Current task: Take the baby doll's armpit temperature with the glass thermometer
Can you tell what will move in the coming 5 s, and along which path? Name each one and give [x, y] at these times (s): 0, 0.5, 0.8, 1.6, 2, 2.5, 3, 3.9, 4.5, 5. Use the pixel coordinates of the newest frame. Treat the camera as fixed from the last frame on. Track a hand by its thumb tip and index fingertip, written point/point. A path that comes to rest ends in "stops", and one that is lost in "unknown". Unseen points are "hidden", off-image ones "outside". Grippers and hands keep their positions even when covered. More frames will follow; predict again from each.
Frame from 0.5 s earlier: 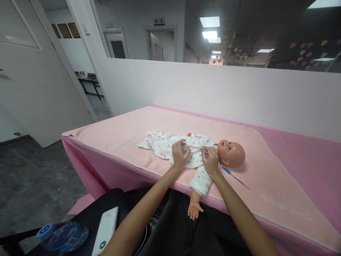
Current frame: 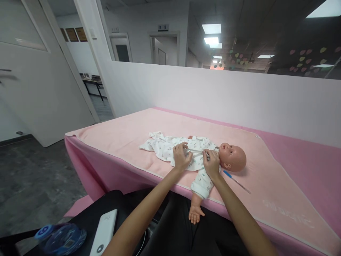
glass thermometer with blue end: [237, 182] [237, 182] [237, 182] [237, 182] [237, 182] [235, 181] [233, 166] hidden hidden hidden
left hand: [188, 152]/[188, 145] [187, 149]/[186, 144] [187, 149]/[186, 143] [173, 147]/[173, 141] [204, 148]/[205, 147] [199, 140]/[198, 146] [199, 131]/[202, 131] [204, 132]/[206, 134] [196, 143]/[202, 142] [190, 131]/[192, 125]
right hand: [205, 152]/[202, 153] [205, 153]/[202, 153] [204, 153]/[202, 154] [207, 153]/[204, 153] [211, 158]/[208, 155] [247, 190]/[245, 189] [249, 174]/[245, 174] unknown

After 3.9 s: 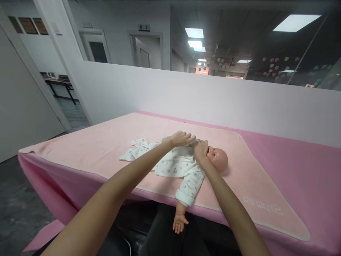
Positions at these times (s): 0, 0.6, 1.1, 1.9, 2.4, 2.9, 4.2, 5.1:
left hand: [188, 138]/[191, 139] [181, 150]/[186, 148] [172, 140]/[174, 134] [191, 144]/[186, 148] stops

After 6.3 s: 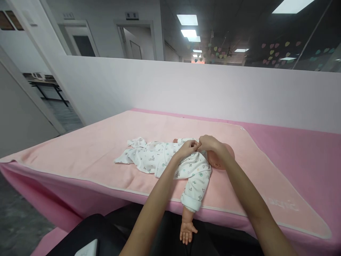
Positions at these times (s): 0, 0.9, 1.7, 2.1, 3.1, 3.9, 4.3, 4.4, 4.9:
glass thermometer with blue end: hidden hidden [210, 123] [206, 118] [220, 156] [232, 184] stops
left hand: [198, 147]/[199, 149] [193, 140]/[193, 140] [202, 152]/[202, 155] [201, 152]/[203, 153] [200, 151]/[205, 152] [198, 146]/[200, 146] [199, 147]/[200, 147] stops
right hand: [200, 152]/[202, 152] [201, 146]/[199, 148] [228, 123]/[224, 121] [226, 120]/[221, 116] [238, 158]/[234, 160] [201, 154]/[195, 149] [200, 155]/[197, 156] stops

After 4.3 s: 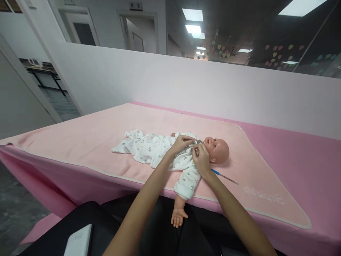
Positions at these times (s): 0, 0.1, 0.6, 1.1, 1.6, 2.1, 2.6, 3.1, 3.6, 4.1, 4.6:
left hand: [195, 142]/[196, 141] [195, 142]/[196, 141] [195, 142]/[196, 141] [196, 143]/[197, 143] [196, 148]/[197, 144] [196, 146]/[198, 145] [195, 144]/[196, 147] [196, 149]/[196, 146] [196, 146]/[197, 141] [191, 141]/[193, 140] [178, 151]/[180, 150]
right hand: [195, 149]/[193, 150] [197, 149]/[193, 150] [194, 150]/[191, 150] [198, 148]/[195, 145] [198, 147]/[195, 145] [198, 146]/[195, 144] [198, 147]/[195, 146] [198, 147]/[194, 146] [197, 147]/[195, 143] [198, 147]/[197, 142] [184, 148]/[182, 149]

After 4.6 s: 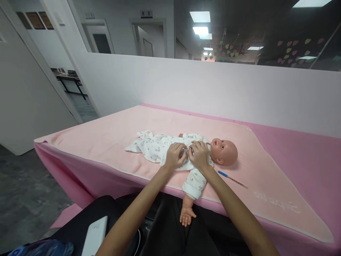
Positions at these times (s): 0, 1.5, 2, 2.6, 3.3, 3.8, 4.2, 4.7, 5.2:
left hand: [186, 151]/[187, 150] [191, 151]/[193, 148] [190, 150]/[192, 149] [191, 151]/[190, 151] [192, 152]/[191, 151] [191, 151]/[192, 150] [191, 150]/[191, 149] [185, 152]/[185, 150] [178, 150]/[180, 150]
right hand: [192, 148]/[190, 150] [197, 147]/[195, 149] [196, 148]/[194, 149] [196, 147]/[194, 149] [195, 147]/[194, 149] [195, 147]/[193, 148] [196, 147]/[194, 149] [198, 146]/[195, 147] [187, 153]/[183, 152]

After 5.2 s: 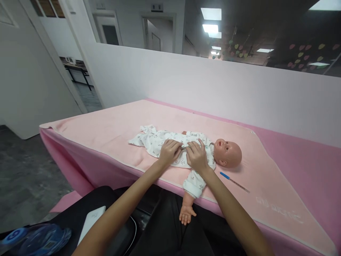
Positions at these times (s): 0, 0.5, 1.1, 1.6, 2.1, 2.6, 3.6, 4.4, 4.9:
left hand: [181, 147]/[183, 147] [180, 146]/[183, 145] [180, 146]/[183, 142] [183, 148]/[185, 142] [183, 149]/[183, 147] [181, 149]/[184, 149] [183, 150]/[184, 147] [179, 150]/[183, 148] [175, 147]/[175, 144]

